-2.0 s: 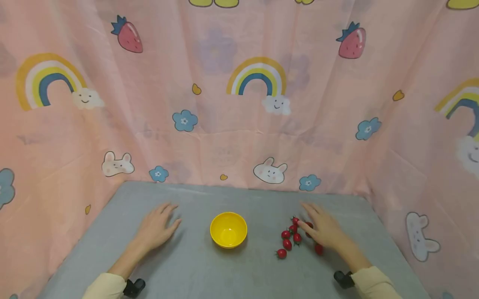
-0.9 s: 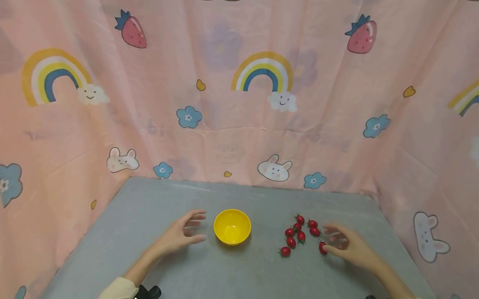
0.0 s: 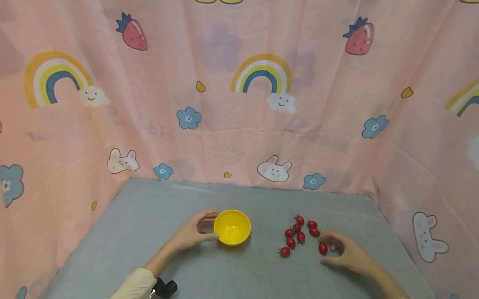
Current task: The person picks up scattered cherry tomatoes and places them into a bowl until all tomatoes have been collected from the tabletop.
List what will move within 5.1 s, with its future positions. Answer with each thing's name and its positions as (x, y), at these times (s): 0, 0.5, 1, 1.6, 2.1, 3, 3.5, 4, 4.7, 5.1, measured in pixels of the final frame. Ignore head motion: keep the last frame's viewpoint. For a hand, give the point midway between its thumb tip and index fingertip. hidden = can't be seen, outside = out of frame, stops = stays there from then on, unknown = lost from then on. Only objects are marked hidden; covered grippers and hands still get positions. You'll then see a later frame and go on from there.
red cherry tomato: (323, 248) (322, 249) (321, 237) (299, 223) (275, 216) (247, 221) (232, 237) stops
right hand: (325, 246) (324, 247) (323, 236) (302, 222) (279, 216) (252, 219) (269, 218) (303, 221) (317, 226) (322, 228)

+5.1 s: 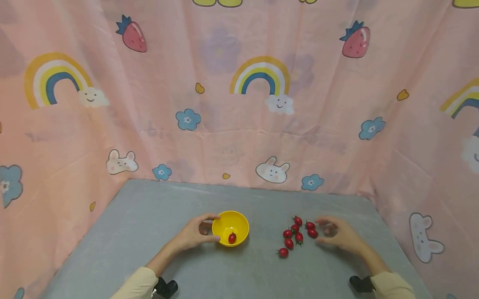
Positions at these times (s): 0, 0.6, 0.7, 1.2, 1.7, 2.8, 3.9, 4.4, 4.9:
red cherry tomato: (313, 233) (312, 234) (312, 234) (313, 229) (305, 221) (269, 215) (234, 234) stops
right hand: (320, 229) (316, 234) (315, 233) (316, 229) (308, 222) (274, 216) (254, 222) (281, 221) (308, 222)

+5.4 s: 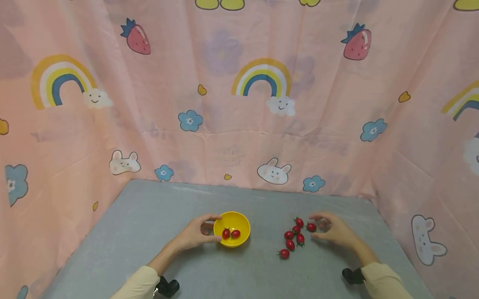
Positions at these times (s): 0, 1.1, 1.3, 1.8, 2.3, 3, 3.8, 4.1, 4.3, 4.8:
red cherry tomato: (311, 228) (314, 226) (312, 223) (298, 217) (281, 213) (264, 214) (241, 234) stops
right hand: (316, 225) (317, 225) (316, 223) (303, 218) (287, 214) (269, 214) (252, 222) (260, 220) (270, 220) (299, 225)

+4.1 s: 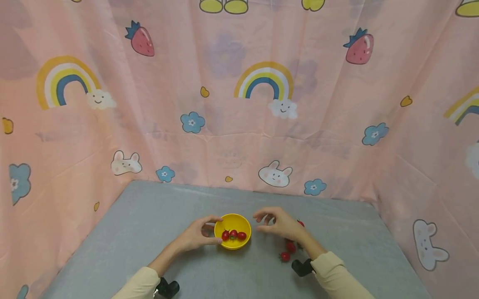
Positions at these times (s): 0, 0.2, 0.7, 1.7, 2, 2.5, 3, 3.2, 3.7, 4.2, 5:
red cherry tomato: (301, 242) (301, 242) (301, 242) (301, 242) (302, 242) (303, 237) (302, 228) (297, 225) (280, 219) (263, 216) (247, 221)
right hand: (261, 222) (271, 223) (300, 228) (306, 241) (306, 242) (308, 237) (307, 228) (303, 226) (287, 220) (269, 217) (253, 222)

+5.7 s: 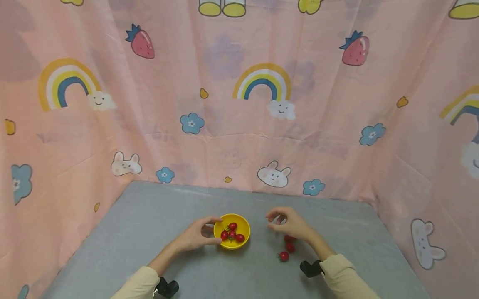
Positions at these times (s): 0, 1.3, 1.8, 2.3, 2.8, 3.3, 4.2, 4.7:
red cherry tomato: (296, 233) (296, 233) (296, 232) (297, 233) (301, 233) (302, 230) (273, 219) (260, 219)
right hand: (274, 221) (302, 231) (301, 233) (302, 234) (306, 234) (307, 230) (278, 220) (265, 220)

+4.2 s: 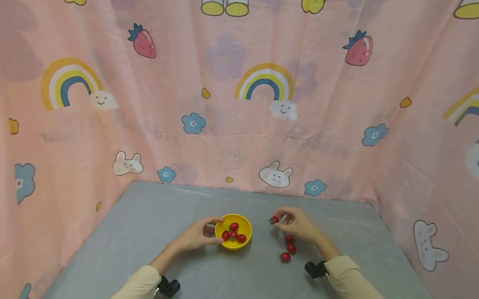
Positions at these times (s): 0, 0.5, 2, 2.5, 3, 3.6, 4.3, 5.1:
red cherry tomato: (275, 219) (262, 219) (239, 232) stops
red cherry tomato: (300, 224) (300, 224) (300, 224) (300, 224) (300, 224) (301, 224) (299, 219) (287, 218)
right hand: (280, 221) (267, 220) (280, 223) (303, 224) (305, 223) (304, 224) (303, 219) (291, 220)

